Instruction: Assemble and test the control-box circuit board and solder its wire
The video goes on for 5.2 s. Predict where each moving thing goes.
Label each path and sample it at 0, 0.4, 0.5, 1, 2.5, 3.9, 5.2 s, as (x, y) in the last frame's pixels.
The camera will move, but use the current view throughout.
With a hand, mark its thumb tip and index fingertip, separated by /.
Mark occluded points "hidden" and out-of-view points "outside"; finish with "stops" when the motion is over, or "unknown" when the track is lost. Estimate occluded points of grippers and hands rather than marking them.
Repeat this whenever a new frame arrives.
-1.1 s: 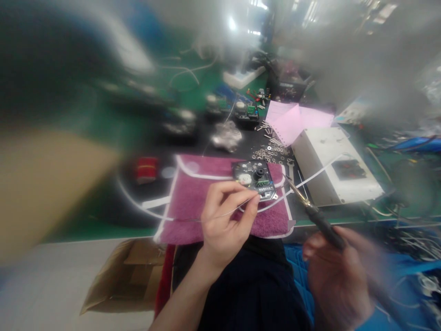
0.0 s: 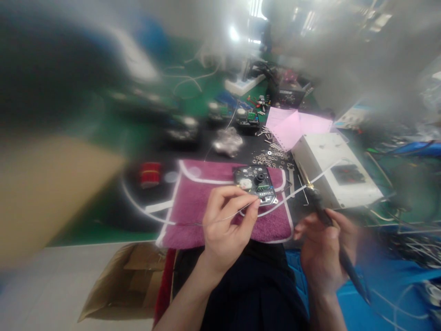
black-handled soldering iron: (328, 223) (326, 221) (325, 219) (321, 218) (321, 218) (317, 225) (325, 246)
thin silver solder wire: (225, 219) (225, 220) (225, 220) (224, 220) (220, 221) (233, 239) (217, 218)
left hand: (253, 204)/(256, 199) (253, 204)/(256, 199) (253, 204)/(256, 198) (253, 203)/(256, 198) (248, 204)/(251, 200) (251, 237)/(257, 234) (244, 203)/(246, 201)
right hand: (328, 228)/(328, 213) (324, 223)/(327, 209) (325, 221)/(327, 207) (319, 219)/(321, 206) (316, 220)/(319, 207) (299, 244)/(300, 244) (344, 258)/(330, 241)

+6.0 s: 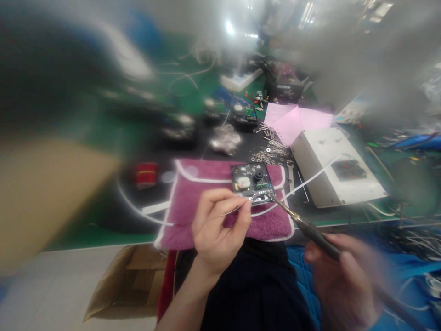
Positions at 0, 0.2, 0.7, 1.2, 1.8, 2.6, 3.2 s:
black-handled soldering iron: (326, 246) (329, 246) (327, 244) (327, 245) (333, 237) (331, 219) (328, 199)
right hand: (347, 259)/(331, 240) (349, 259)/(333, 242) (348, 258)/(332, 240) (348, 257)/(331, 240) (354, 255)/(341, 233) (324, 228)/(326, 213) (318, 209)/(318, 196)

